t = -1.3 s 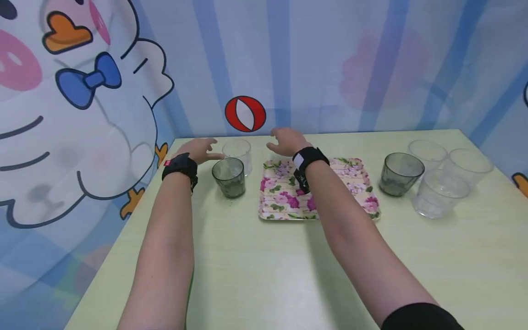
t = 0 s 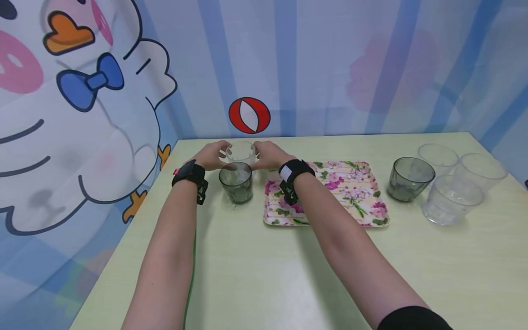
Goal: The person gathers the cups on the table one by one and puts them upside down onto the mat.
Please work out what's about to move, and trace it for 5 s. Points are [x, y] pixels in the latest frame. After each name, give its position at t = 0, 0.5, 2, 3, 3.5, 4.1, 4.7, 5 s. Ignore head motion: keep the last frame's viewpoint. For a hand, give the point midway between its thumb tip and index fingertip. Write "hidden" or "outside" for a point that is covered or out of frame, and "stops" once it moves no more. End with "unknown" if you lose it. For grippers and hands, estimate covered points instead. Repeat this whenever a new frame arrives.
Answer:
clear plastic cup: [242, 157] [242, 156] [239, 140] [249, 135] [259, 134] [272, 135] [284, 141] [289, 142]
left hand: [236, 158] [236, 159] [233, 140] [242, 135] [251, 134] [262, 134] [274, 140] [279, 139]
right hand: [251, 161] [251, 162] [250, 145] [258, 140] [266, 138] [279, 140] [291, 146] [296, 147]

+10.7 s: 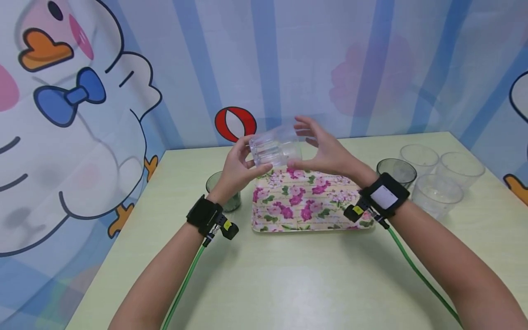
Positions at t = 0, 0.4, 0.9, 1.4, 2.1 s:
clear plastic cup: [276, 147] [274, 150] [270, 157] [270, 160] [271, 162]
right hand: [287, 142] [273, 149] [265, 161] [270, 164] [272, 165]

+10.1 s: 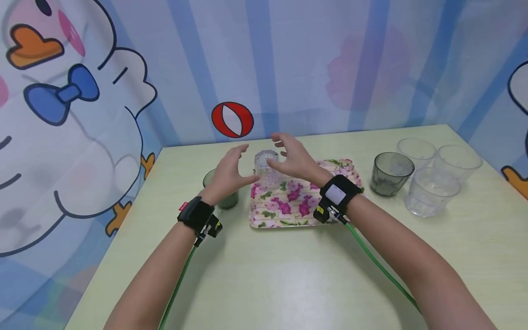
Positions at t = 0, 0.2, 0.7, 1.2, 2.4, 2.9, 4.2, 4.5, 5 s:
smoky green cup: [223, 190] [223, 190] [223, 190] [223, 190] [221, 186] [221, 183] [234, 176] [239, 175] [250, 177]
right hand: [268, 150] [260, 151] [238, 164] [233, 172] [230, 181] [230, 178] [243, 172] [249, 170] [259, 172]

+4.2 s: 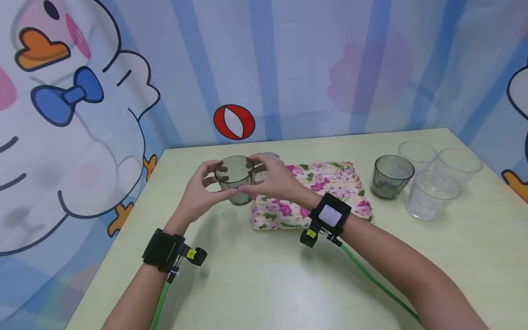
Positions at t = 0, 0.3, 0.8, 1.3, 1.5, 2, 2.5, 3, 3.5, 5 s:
smoky green cup: [236, 179] [241, 178] [252, 181] [264, 184] [266, 184] [268, 182] [263, 177] [263, 177] [265, 175] [260, 170]
left hand: [233, 174] [237, 174] [248, 177] [258, 180] [260, 180] [261, 179] [264, 181] [264, 179] [262, 179] [251, 172]
right hand: [245, 174] [250, 173] [261, 175] [271, 179] [273, 180] [275, 178] [273, 172] [272, 173] [275, 172] [279, 175]

